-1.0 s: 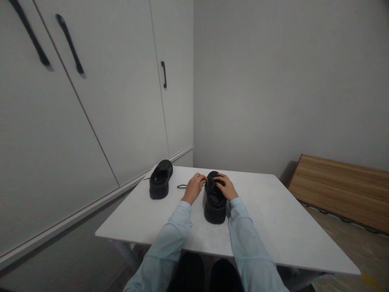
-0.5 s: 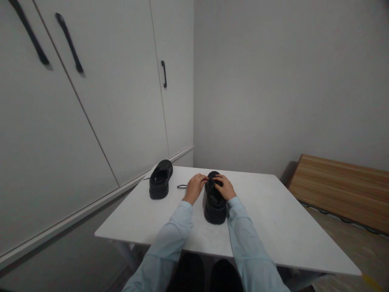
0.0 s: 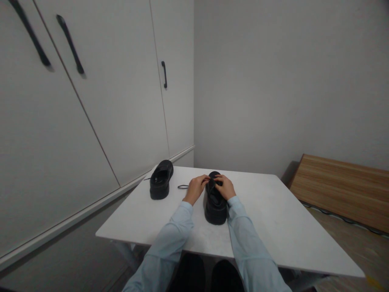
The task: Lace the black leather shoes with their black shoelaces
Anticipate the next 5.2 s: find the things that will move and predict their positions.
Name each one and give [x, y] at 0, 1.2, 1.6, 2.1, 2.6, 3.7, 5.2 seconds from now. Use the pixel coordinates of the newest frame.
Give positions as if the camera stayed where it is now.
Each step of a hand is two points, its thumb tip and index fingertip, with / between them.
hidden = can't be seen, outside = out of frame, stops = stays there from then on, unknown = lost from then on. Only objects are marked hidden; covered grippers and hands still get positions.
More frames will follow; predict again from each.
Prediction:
black shoelace: [208, 180] [210, 178] [217, 177] [223, 179] [224, 179] [221, 182] [220, 180]
left hand: [208, 182]/[211, 179] [199, 175]/[200, 173] [207, 177]/[204, 174] [210, 179]/[212, 174] [217, 185]/[222, 183] [217, 186]/[220, 184] [219, 187]/[219, 185]
right hand: [213, 183]/[212, 180] [222, 176]/[222, 178] [232, 171]/[232, 173] [254, 170]/[254, 173] [269, 174]/[269, 177] [223, 182]/[223, 177] [221, 179]/[220, 178]

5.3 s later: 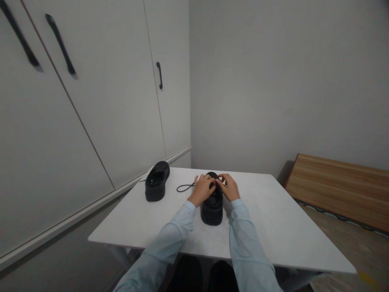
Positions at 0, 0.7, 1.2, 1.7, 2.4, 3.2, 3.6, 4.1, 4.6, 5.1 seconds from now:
black shoelace: [215, 181] [203, 177] [202, 180] [200, 181] [204, 183] [206, 184] [206, 183] [209, 183] [212, 184] [214, 185]
left hand: [215, 186]/[215, 185] [193, 168]/[194, 170] [188, 166]/[188, 168] [188, 167]/[187, 168] [205, 184]/[207, 183] [209, 184]/[207, 185] [211, 188]/[208, 178] stops
right hand: [217, 179]/[217, 177] [211, 187]/[215, 175] [212, 187]/[215, 175] [213, 188]/[216, 178] [214, 186]/[213, 185] [211, 187]/[211, 186] [212, 186]/[212, 186] [212, 185]/[212, 186] [215, 181]/[216, 184] [227, 174]/[226, 178]

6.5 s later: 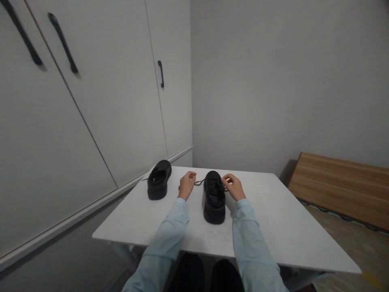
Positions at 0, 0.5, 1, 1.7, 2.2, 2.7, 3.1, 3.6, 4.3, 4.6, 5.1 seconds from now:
black shoelace: [211, 184] [207, 183] [206, 181] [213, 178] [217, 178] [221, 179] stops
left hand: [195, 177]/[197, 175] [195, 183]/[193, 183] [197, 178]/[197, 178] [210, 176]/[211, 176] [213, 178]/[217, 175] [213, 179]/[217, 178] [215, 180]/[216, 180] [217, 182]/[217, 182] stops
right hand: [222, 179]/[223, 181] [226, 178]/[226, 179] [226, 177]/[225, 175] [218, 177]/[216, 176] [222, 175]/[219, 175] [227, 174]/[227, 175] [225, 176]/[226, 177] [223, 178]/[224, 179] stops

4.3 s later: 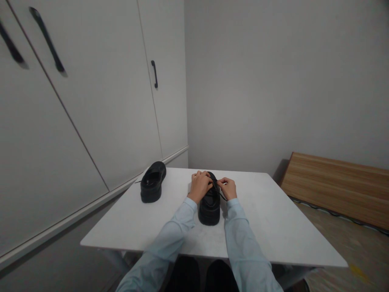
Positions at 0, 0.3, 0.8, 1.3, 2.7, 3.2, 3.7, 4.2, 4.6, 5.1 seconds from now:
black shoelace: [216, 182] [216, 183] [216, 182] [217, 178] [200, 173] [198, 177] [203, 181] stops
left hand: [213, 183]/[213, 183] [213, 183]/[212, 184] [214, 183]/[212, 182] [213, 179]/[212, 176] [176, 144]/[177, 148] [185, 151]/[184, 154] [200, 179]/[202, 180] [202, 182]/[204, 182] stops
right hand: [218, 182]/[217, 183] [218, 182]/[217, 184] [217, 180]/[218, 182] [223, 176]/[226, 177] [224, 180]/[223, 179] [212, 180]/[209, 182] stops

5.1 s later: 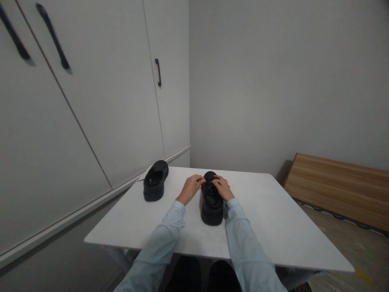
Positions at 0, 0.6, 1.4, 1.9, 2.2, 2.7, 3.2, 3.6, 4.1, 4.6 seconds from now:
black shoelace: [205, 182] [207, 183] [208, 183] [214, 182] [217, 182] [222, 180] [224, 181] [218, 183] [217, 185] [214, 184]
left hand: [205, 181]/[206, 183] [207, 181]/[206, 181] [207, 183]/[207, 182] [212, 189]/[209, 176] [211, 189]/[209, 176] [210, 188]/[209, 176] [210, 188]/[209, 177] [211, 186]/[212, 179] [213, 185]/[214, 184] [214, 187]/[215, 185]
right hand: [213, 181]/[209, 183] [212, 181]/[210, 183] [212, 182]/[210, 185] [215, 178]/[212, 181] [225, 172]/[222, 174] [247, 169]/[243, 174] [258, 171]/[254, 174] [223, 176]/[223, 180] [218, 179]/[217, 183] [214, 182]/[214, 181]

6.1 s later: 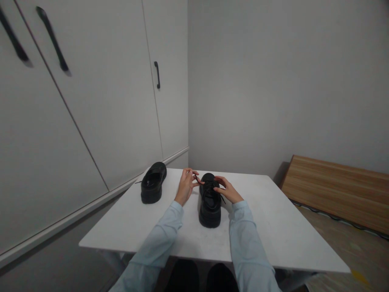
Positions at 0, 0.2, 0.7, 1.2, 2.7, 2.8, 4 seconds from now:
left hand: [193, 170]/[192, 173] [194, 172]/[194, 174] [197, 175]/[196, 178] [200, 177]/[200, 179] [201, 181]/[200, 182] [201, 181]/[201, 183] [205, 179]/[205, 182]
right hand: [214, 189]/[215, 178] [214, 189]/[215, 178] [214, 190]/[215, 180] [218, 180]/[216, 180] [220, 183]/[221, 185] [219, 183]/[221, 185] [217, 179]/[220, 183]

